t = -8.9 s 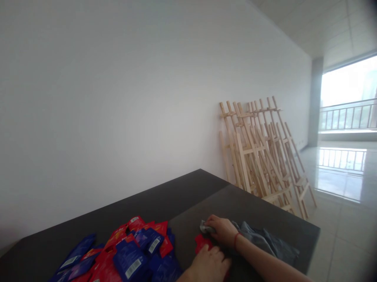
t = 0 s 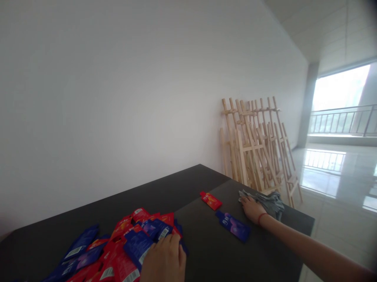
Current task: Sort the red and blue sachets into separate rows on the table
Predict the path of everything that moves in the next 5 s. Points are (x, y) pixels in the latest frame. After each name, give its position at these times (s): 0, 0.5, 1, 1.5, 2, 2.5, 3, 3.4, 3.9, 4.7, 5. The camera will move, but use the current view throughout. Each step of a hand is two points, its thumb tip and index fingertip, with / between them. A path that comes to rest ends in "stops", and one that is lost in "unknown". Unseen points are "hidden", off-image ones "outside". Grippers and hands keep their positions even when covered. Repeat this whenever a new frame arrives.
blue sachet: (233, 225) (223, 219) (229, 212) (240, 219) stops
blue sachet: (138, 247) (138, 247) (138, 247) (139, 244) (140, 242) (175, 221) (199, 207) (196, 232) (205, 240) (230, 219) (231, 221)
left hand: (175, 247)/(182, 247) (177, 246)/(184, 244) (173, 251)/(179, 248) (144, 244)/(151, 241) (126, 245)/(132, 234) (142, 255)/(147, 246) (180, 233)/(183, 217) (195, 246)/(196, 231) (215, 256)/(202, 238) (213, 268)/(201, 245) (202, 258)/(195, 241)
right hand: (246, 205)/(241, 203) (232, 235)/(221, 226) (236, 228)/(224, 221) (209, 230)/(200, 220) (142, 258)/(142, 234) unknown

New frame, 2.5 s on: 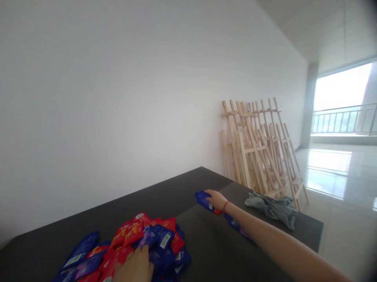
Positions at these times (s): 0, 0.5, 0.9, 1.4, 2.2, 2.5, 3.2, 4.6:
blue sachet: (177, 227) (201, 212) (199, 238) (209, 247) (234, 224) (235, 226) (240, 235) (240, 235)
red sachet: hidden (127, 267) (127, 267) (127, 267) (127, 267) (127, 267) (127, 273) (208, 262)
left hand: (144, 263)/(148, 253) (183, 240)/(185, 222) (198, 253)/(199, 236) (220, 264)/(205, 244) (217, 276)/(204, 251) (206, 266)/(198, 247) (116, 261)/(123, 264) outside/(207, 268)

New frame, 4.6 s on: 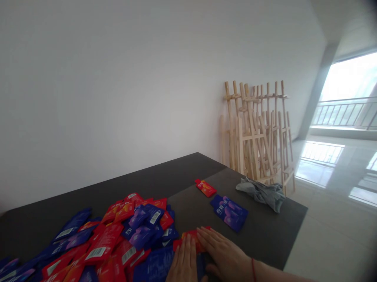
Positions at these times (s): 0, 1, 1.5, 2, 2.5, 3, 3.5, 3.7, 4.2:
red sachet: (194, 239) (197, 185) (198, 186) (200, 185) (203, 189) stops
blue sachet: hidden hidden hidden hidden outside outside (203, 259) (198, 257) (194, 253)
right hand: (209, 273)/(195, 238) (203, 189)/(200, 188) (200, 194)/(199, 191) (202, 192)/(200, 189) outside/(186, 280) outside (209, 257)/(198, 241) (207, 278)/(195, 255) (200, 275)/(193, 252)

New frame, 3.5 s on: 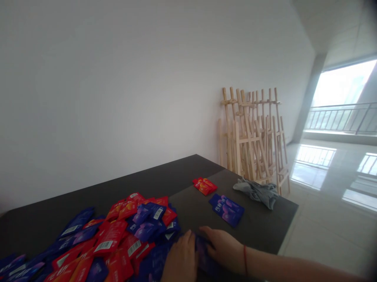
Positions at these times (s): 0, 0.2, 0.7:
blue sachet: (203, 252) (198, 251) (194, 247)
left hand: (189, 249)/(193, 232) (200, 259)/(195, 239) (188, 258)/(186, 238)
right hand: (209, 250)/(198, 236) (207, 270)/(196, 249) (200, 267)/(193, 247)

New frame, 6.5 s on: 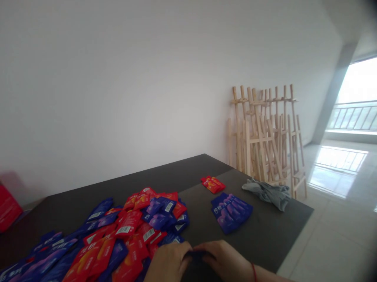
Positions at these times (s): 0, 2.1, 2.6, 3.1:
blue sachet: (197, 255) (213, 209) (214, 215) (214, 215)
blue sachet: (171, 240) hidden (168, 248) (188, 241)
right hand: (203, 262)/(192, 258) (224, 242)/(210, 225) (155, 233)/(152, 225) (195, 233)/(191, 239)

